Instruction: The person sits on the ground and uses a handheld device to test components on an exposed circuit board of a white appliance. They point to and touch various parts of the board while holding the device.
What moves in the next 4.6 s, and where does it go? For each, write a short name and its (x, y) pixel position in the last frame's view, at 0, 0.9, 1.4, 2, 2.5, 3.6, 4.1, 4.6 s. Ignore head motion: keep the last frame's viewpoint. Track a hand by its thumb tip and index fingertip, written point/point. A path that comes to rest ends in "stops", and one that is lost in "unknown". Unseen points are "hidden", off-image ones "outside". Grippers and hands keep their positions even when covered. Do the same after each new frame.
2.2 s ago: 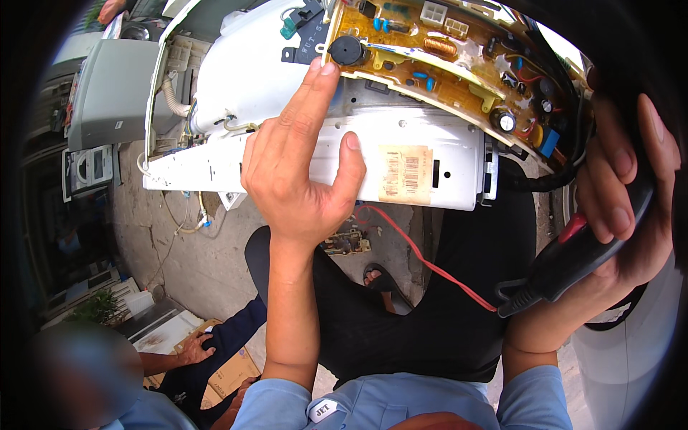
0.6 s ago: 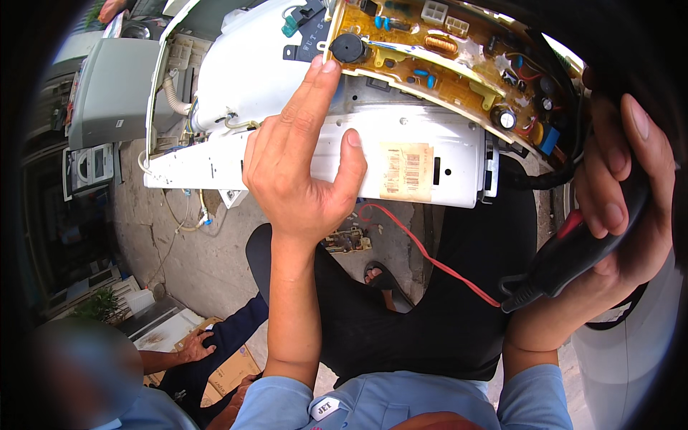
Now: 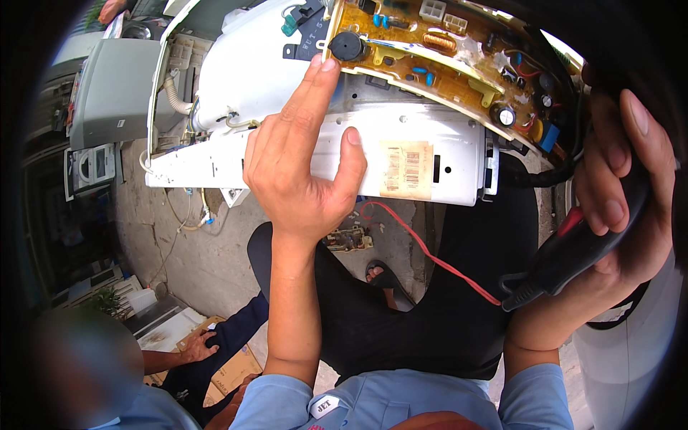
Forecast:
black hair dryer with red cord: (629, 67) (621, 57) (611, 33) hidden (617, 36) (622, 50) (601, 20) hidden
left hand: (346, 133)/(333, 68) (346, 133)/(333, 66) (347, 134)/(334, 67) (346, 126)/(333, 66) outside outside (425, 139)/(411, 78) (424, 138)/(423, 78)
right hand: (634, 113)/(623, 137) (624, 96)/(617, 147) (626, 97)/(609, 118) (624, 88)/(619, 120) (613, 80)/(609, 108) (616, 75)/(613, 117) (628, 93)/(601, 79) unknown

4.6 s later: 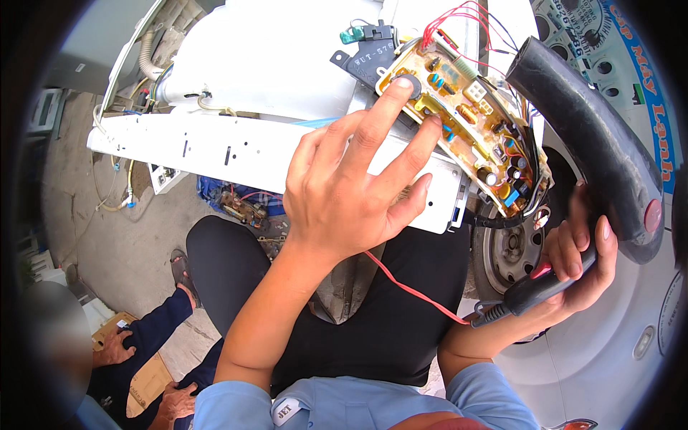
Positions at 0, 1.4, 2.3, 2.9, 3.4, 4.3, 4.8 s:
black hair dryer with red cord: (607, 156) (571, 152) (579, 146) (571, 140) (570, 140) (569, 142) (576, 143)
right hand: (604, 217)/(579, 180) (556, 204)/(556, 182) (555, 185)/(553, 185) (552, 178)/(549, 179) (549, 181)/(547, 183) (546, 188)/(544, 178) (547, 184)/(547, 186)

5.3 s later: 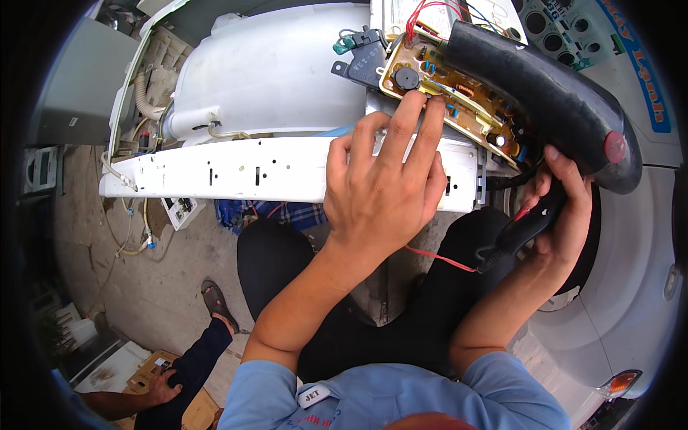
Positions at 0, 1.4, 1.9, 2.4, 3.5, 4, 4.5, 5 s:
black hair dryer with red cord: (561, 102) (565, 108) (570, 104) (556, 100) (567, 102) (568, 96) (566, 98) (559, 88)
right hand: (550, 149)/(544, 144) (550, 147)/(549, 147) (549, 144)/(542, 146) (548, 148)/(539, 144) (547, 141)/(541, 140) (539, 132)/(536, 129) (542, 137)/(537, 135) (540, 134)/(551, 123)

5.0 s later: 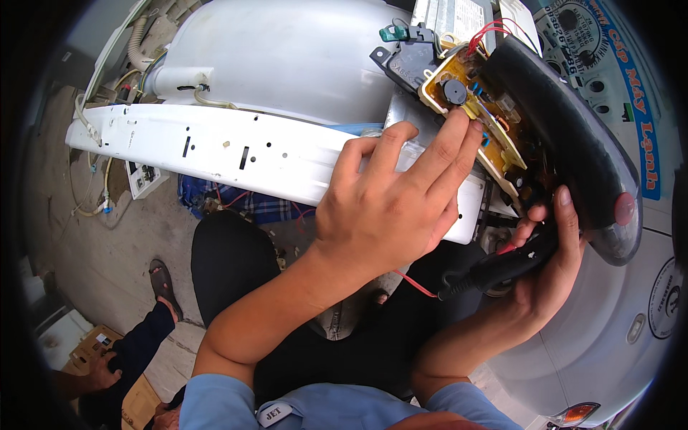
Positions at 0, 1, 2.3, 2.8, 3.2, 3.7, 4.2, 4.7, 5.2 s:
black hair dryer with red cord: (581, 145) (582, 149) (583, 148) (585, 150) (588, 150) (585, 150) (580, 146) (584, 200) (581, 243)
left hand: (441, 184)/(466, 130) (434, 183)/(472, 131) (439, 183)/(470, 131) (434, 181)/(470, 131) (434, 181)/(469, 130) (435, 181)/(471, 131) (453, 184)/(470, 136) (461, 196)/(464, 143) (467, 192)/(475, 134)
right hand: (556, 184)/(561, 174) (561, 183)/(552, 178) (558, 184)/(551, 176) (559, 185)/(547, 181) (559, 186)/(547, 182) (560, 185)/(550, 179) (560, 188)/(558, 182) unknown

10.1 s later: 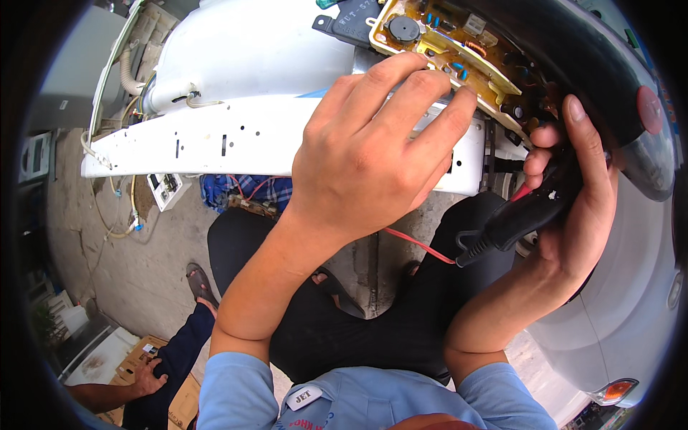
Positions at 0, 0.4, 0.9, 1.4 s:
black hair dryer with red cord: (591, 62) (591, 56) (600, 17) hidden
left hand: (431, 127)/(467, 98) (430, 126)/(465, 101) (448, 129)/(460, 105) (463, 129)/(460, 111)
right hand: (568, 99)/(551, 96) (567, 99)/(558, 99) (588, 77)/(593, 79) (614, 89)/(615, 83)

